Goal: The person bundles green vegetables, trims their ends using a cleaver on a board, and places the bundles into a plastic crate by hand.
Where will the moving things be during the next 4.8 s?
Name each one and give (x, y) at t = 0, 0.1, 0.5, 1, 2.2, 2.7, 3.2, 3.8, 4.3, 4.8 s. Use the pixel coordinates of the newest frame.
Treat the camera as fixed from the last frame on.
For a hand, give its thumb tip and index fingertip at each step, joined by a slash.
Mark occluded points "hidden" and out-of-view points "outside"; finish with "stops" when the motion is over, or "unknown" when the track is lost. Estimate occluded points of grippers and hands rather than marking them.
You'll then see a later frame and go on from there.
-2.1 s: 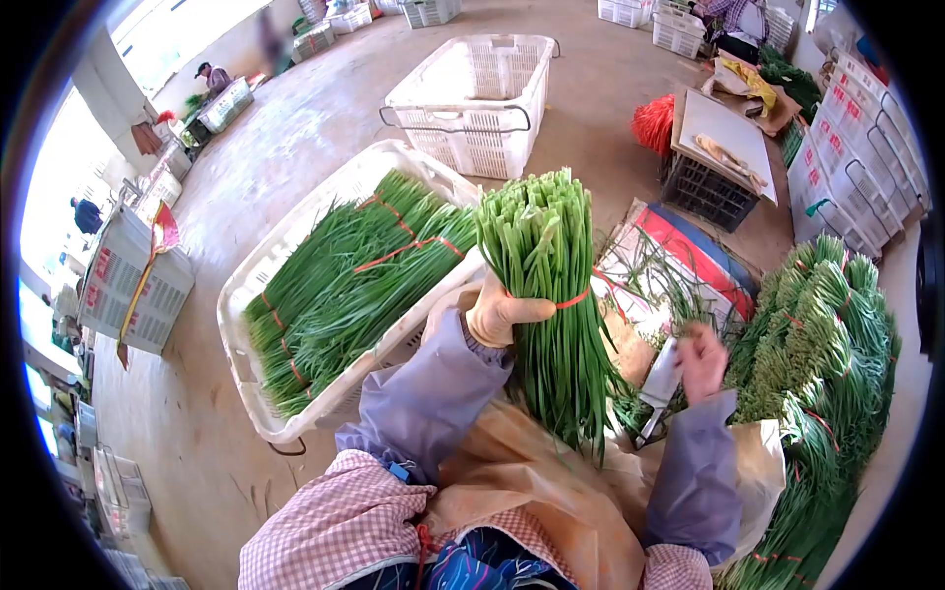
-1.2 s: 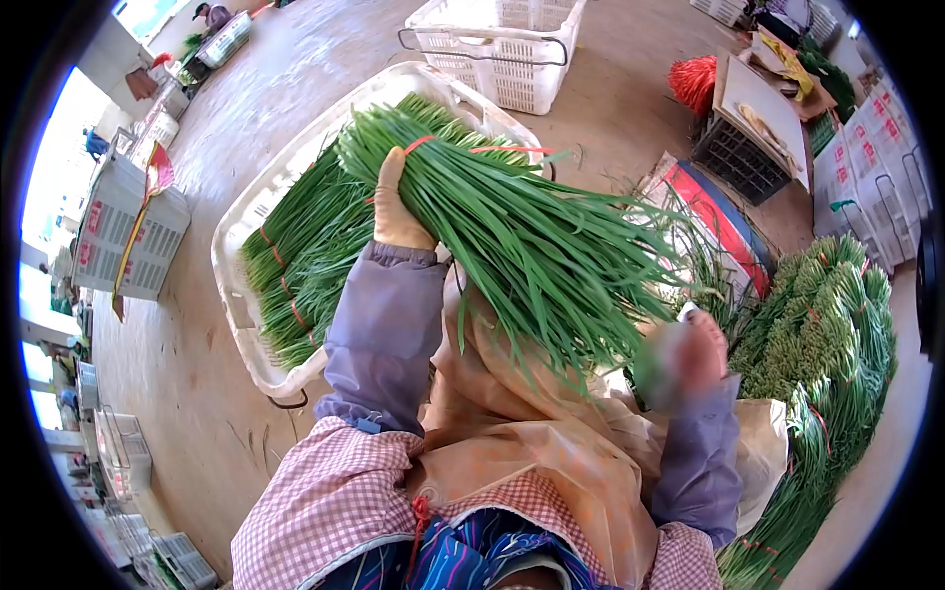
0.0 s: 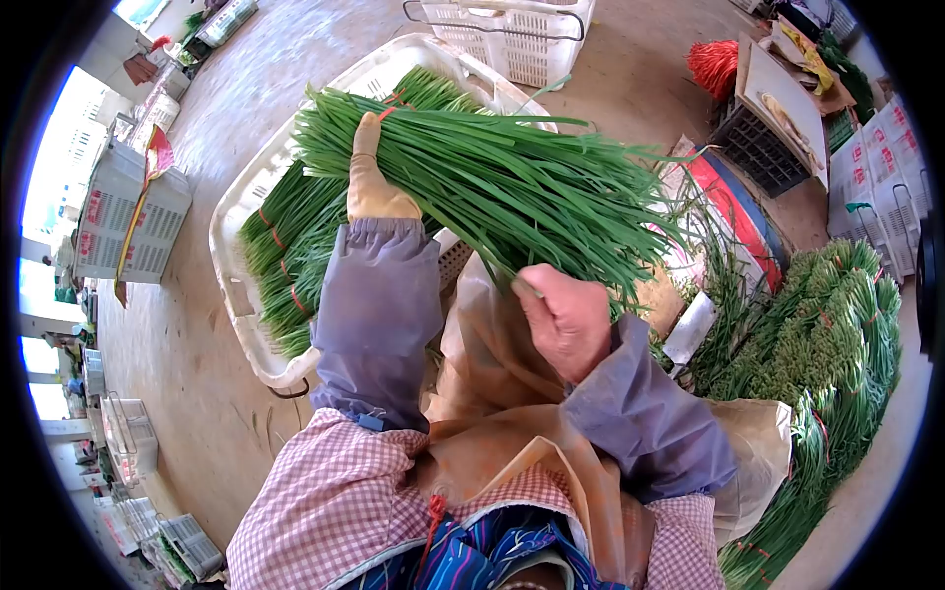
bundle of green chives with red tie: (480, 180) (479, 179) (476, 176) (475, 174) (472, 200) (471, 206) (474, 197) (654, 228) (621, 253) (473, 173)
left hand: (370, 118)/(386, 113) (369, 118)/(387, 113) (374, 113)/(394, 109) (353, 122)/(379, 110) (316, 150)/(385, 100) (318, 159)/(386, 102) (337, 146)/(417, 91) (535, 176)/(629, 84) (498, 135)/(541, 121) (306, 110)/(363, 76)
right hand: (525, 285)/(521, 280) (549, 281)/(543, 284) (555, 308)/(561, 292) (603, 292)/(592, 300) (681, 198)/(678, 208) (693, 197)/(694, 179) (689, 234)/(712, 205) (637, 355)/(624, 312) (708, 379)/(704, 366) (716, 328)/(710, 322)

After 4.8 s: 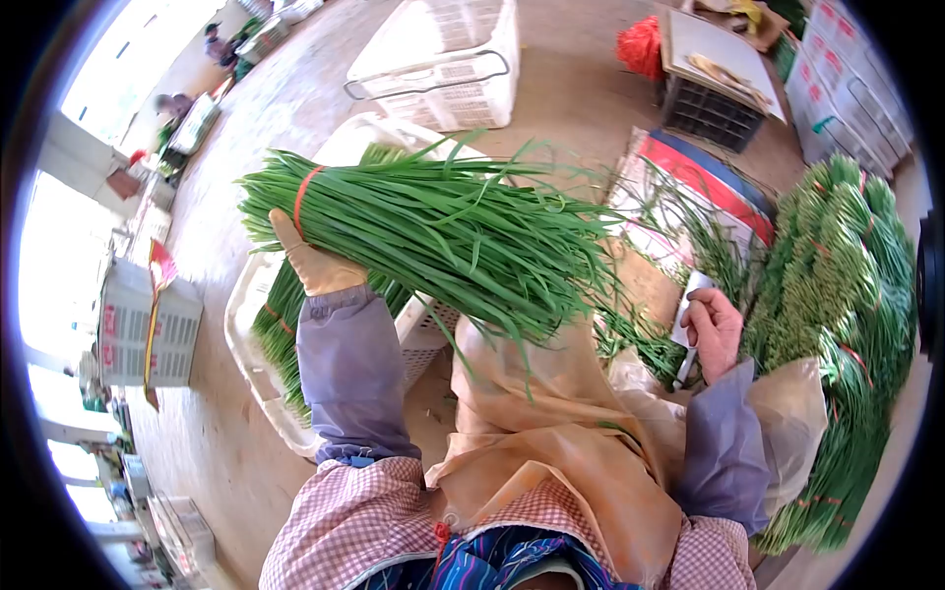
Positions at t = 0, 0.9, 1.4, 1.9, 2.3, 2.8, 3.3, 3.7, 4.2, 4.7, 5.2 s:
bundle of green chives with red tie: (421, 233) (389, 251) (370, 265) (212, 261) (391, 214) (399, 222) (399, 218) (380, 231) stops
bundle of green chives with red tie: hidden hidden hidden hidden hidden hidden (887, 335) (887, 335) (882, 297) (727, 270) (516, 296)
left hand: (271, 218)/(309, 179) (248, 255)/(277, 198) (229, 267)/(250, 210) (201, 220)/(210, 201) (429, 188)/(394, 167) (435, 189)/(419, 173) (428, 169)/(407, 145) (674, 302)/(672, 261) (683, 356)/(687, 322) (644, 253)/(641, 278) (432, 412)/(473, 355)
right hand: (693, 302)/(686, 298) (560, 249)/(552, 277) (531, 249)/(525, 275) (633, 352)/(635, 346) (614, 380)/(616, 366) (606, 386)/(603, 368) (800, 492)/(803, 481) (870, 377)/(888, 353) (868, 305)/(885, 269) (668, 345)/(672, 332) (531, 363)/(498, 347)

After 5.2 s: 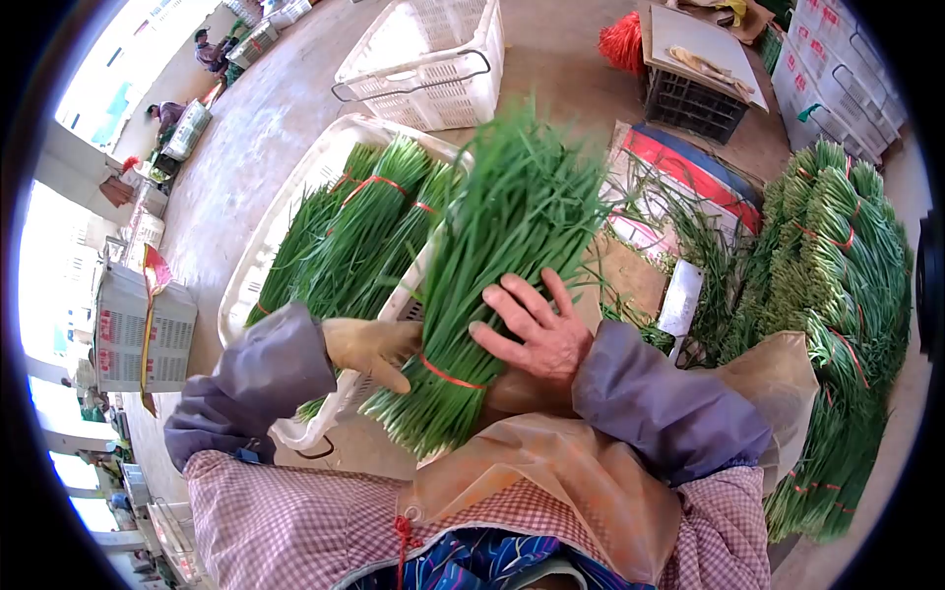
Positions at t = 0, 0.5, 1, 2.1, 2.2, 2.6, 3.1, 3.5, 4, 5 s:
bundle of green chives with red tie: (490, 280) (503, 268) (544, 270) (546, 281) (547, 280) (544, 285) (542, 279) (538, 275) (558, 269) (552, 281)
left hand: (411, 395)/(453, 340) (501, 280)/(486, 218) (519, 265)/(514, 258) (536, 268)/(523, 255) (537, 266)/(528, 255) (535, 263)/(529, 255) (533, 265)/(525, 255) (518, 257)/(519, 243) (532, 270)/(529, 260) (531, 264)/(533, 252)
right hand: (509, 346)/(474, 329) (616, 269)/(602, 241) (627, 284)/(625, 277) (567, 260)/(578, 258) (613, 235)/(613, 241) (549, 335)/(552, 322) (638, 277)/(633, 276) (554, 343)/(560, 309) (587, 236)/(594, 213) (579, 321)/(577, 305)

